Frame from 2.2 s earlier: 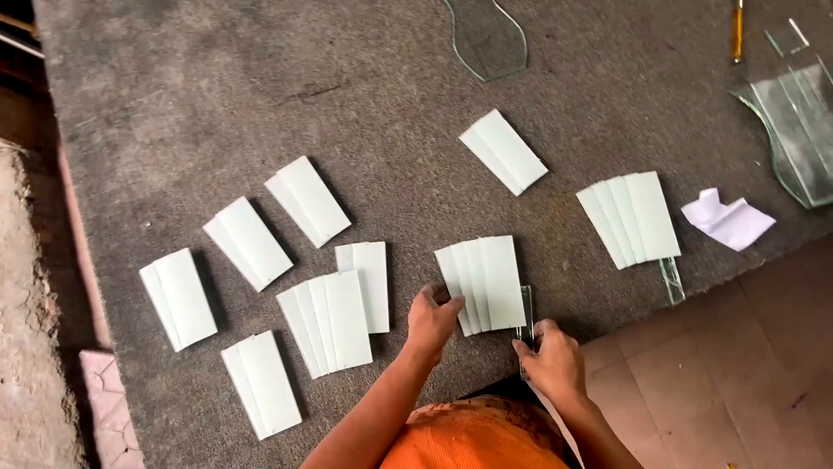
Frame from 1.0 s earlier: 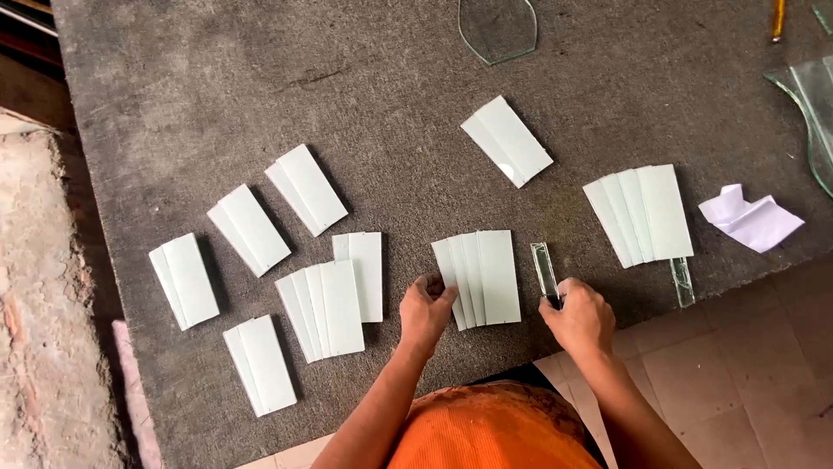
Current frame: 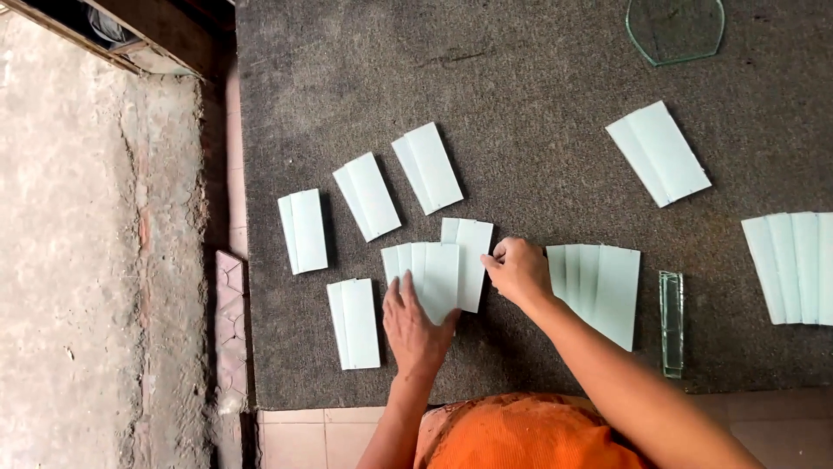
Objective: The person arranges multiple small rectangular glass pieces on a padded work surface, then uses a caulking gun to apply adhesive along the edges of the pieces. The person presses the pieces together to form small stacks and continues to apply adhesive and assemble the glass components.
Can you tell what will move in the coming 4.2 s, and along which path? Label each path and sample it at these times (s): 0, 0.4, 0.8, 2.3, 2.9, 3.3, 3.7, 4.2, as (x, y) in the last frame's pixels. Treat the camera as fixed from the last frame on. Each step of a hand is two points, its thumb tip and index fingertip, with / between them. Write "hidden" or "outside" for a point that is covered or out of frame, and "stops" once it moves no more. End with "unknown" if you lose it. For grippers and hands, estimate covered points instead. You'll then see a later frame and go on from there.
small stack of white glass pieces: (469, 262) (466, 260) (475, 259) (508, 210) (510, 183) stops
left hand: (458, 311)/(405, 273) (457, 312)/(411, 268) (460, 315)/(412, 268) (475, 299)/(465, 278) (486, 319)/(481, 298) (483, 313)/(474, 293) (373, 344)/(340, 334) unknown
right hand: (488, 257)/(498, 257) (485, 255)/(491, 259) (497, 250)/(501, 255) (530, 203)/(538, 203) (531, 171)/(538, 172) (535, 182)/(538, 175) (604, 223)/(608, 227) (684, 340)/(704, 340)

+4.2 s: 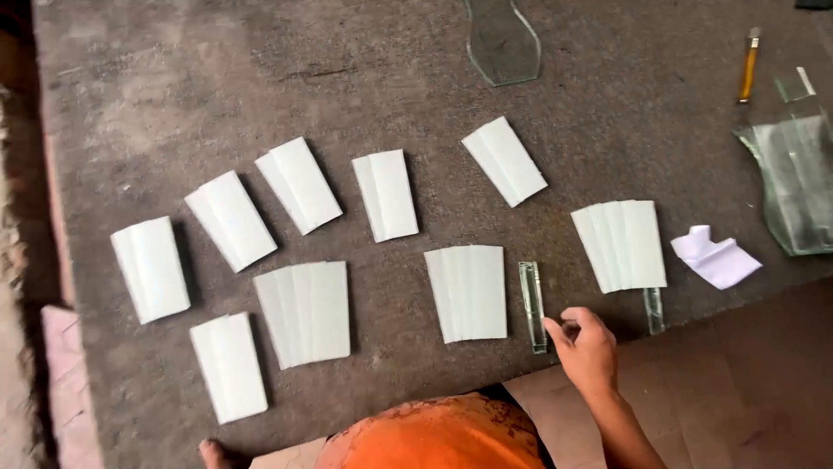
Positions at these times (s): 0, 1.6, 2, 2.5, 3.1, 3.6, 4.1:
small stack of white glass pieces: (387, 195) (387, 195) (387, 195) (387, 195) (397, 200) (399, 203) (394, 217)
narrow clear glass strip: (532, 306) (403, 322) (419, 330) stops
narrow clear glass strip: (534, 311) (402, 326) (419, 335) stops
right hand: (551, 325)/(566, 321) (402, 336)/(415, 331) (349, 338)/(370, 316) (396, 268)/(410, 253) (386, 216)/(429, 209) (405, 209)/(421, 207) (405, 226)/(419, 218)

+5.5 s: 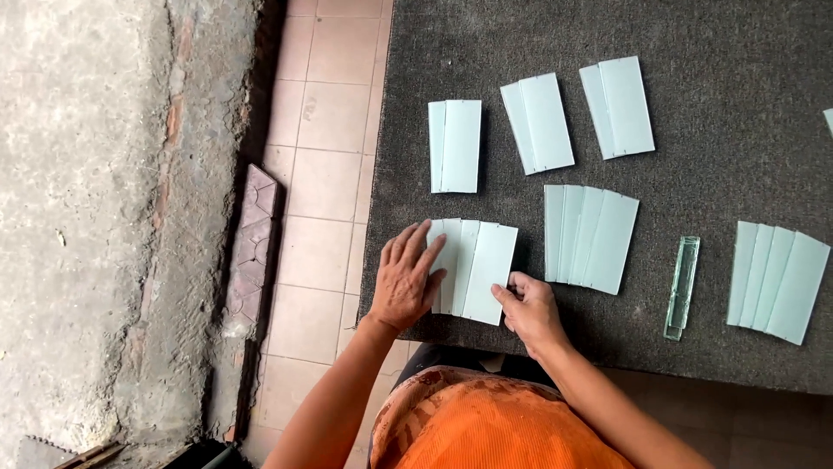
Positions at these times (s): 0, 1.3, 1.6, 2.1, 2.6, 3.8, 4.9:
narrow clear glass strip: (682, 287) (682, 287) (682, 287) (682, 287) (677, 282) (494, 329) (497, 316)
narrow clear glass strip: (681, 292) (681, 292) (681, 292) (681, 292) (675, 287) (488, 328) (488, 320)
left hand: (445, 268)/(445, 234) (459, 284)/(467, 244) (460, 284)/(469, 243) (462, 285)/(470, 244) (460, 285)/(469, 244) (461, 284)/(471, 246) (453, 280)/(465, 244)
right hand: (497, 288)/(499, 299) (498, 288)/(498, 293) (500, 286)/(500, 292) (551, 290)/(554, 290) (666, 306)/(685, 306) (479, 341)/(506, 341) (474, 342)/(499, 333)

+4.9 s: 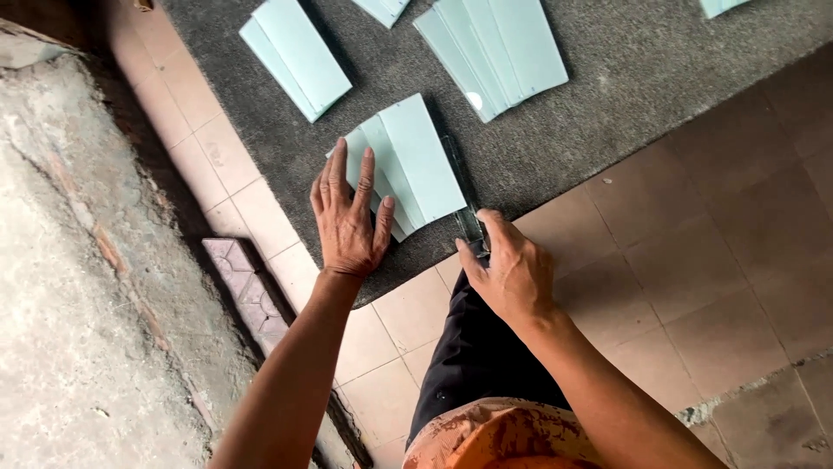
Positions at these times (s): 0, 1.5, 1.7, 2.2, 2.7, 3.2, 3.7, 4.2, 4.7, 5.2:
narrow clear glass strip: (465, 202) (464, 195) (469, 193) (512, 205) (538, 241) (530, 240) (507, 214) (518, 216) (508, 197) (479, 205)
left hand: (392, 198)/(373, 150) (411, 207)/(387, 158) (414, 206)/(392, 158) (421, 206)/(402, 155) (430, 217)/(417, 174) (431, 218)/(417, 176) (430, 216)/(415, 173) (431, 214)/(415, 169) (423, 205)/(404, 155) (406, 213)/(385, 165)
right hand: (460, 245)/(480, 217) (476, 237)/(476, 215) (476, 235)/(473, 211) (474, 231)/(503, 207) (515, 247)/(545, 244) (490, 255)/(508, 271) (460, 232)/(504, 230) (497, 221)/(519, 226) (493, 221)/(512, 207) (481, 220)/(494, 205)

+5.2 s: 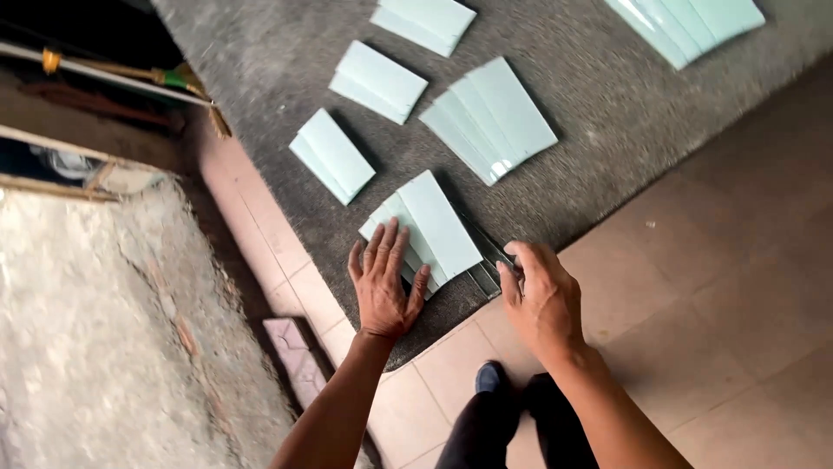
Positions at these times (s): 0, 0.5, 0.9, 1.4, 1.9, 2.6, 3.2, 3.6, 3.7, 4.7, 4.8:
narrow clear glass strip: (491, 249) (477, 242) (482, 230) (492, 227) (489, 239) (490, 248) (497, 259) (504, 244) (512, 241) (490, 242) (489, 241)
right hand: (499, 264)/(509, 248) (461, 245)/(470, 224) (475, 225)/(478, 211) (505, 259)/(506, 235) (500, 267)/(508, 254) (494, 267)/(503, 250) (500, 275)/(511, 262) (522, 267)/(523, 264) (543, 264)/(544, 261) (506, 267)/(515, 271) (504, 268)/(514, 269)

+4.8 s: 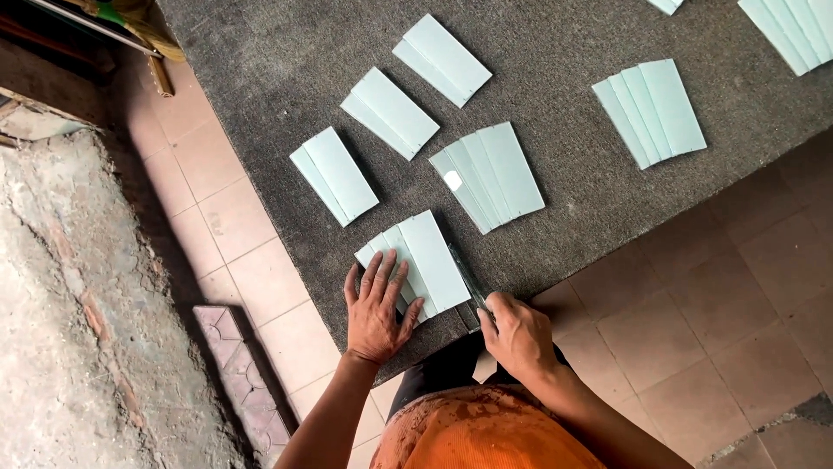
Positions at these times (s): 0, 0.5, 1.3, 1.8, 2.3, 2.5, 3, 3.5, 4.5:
narrow clear glass strip: (470, 287) (477, 281) (485, 281) (488, 292) (505, 312) (505, 328) (522, 348) (501, 344) (502, 281)
left hand: (425, 299)/(408, 263) (423, 298)/(403, 264) (430, 322)/(411, 272) (416, 323)/(415, 275) (429, 324)/(425, 278) (434, 322)/(431, 278) (444, 323)/(440, 280) (451, 324)/(447, 282) (438, 323)/(433, 277)
right hand: (480, 313)/(489, 315) (487, 320)/(499, 303) (501, 319)/(515, 308) (507, 323)/(508, 335) (522, 342)/(515, 347) (524, 360)/(513, 359) (528, 378)/(525, 377) (498, 369)/(512, 375) (510, 310)/(522, 308)

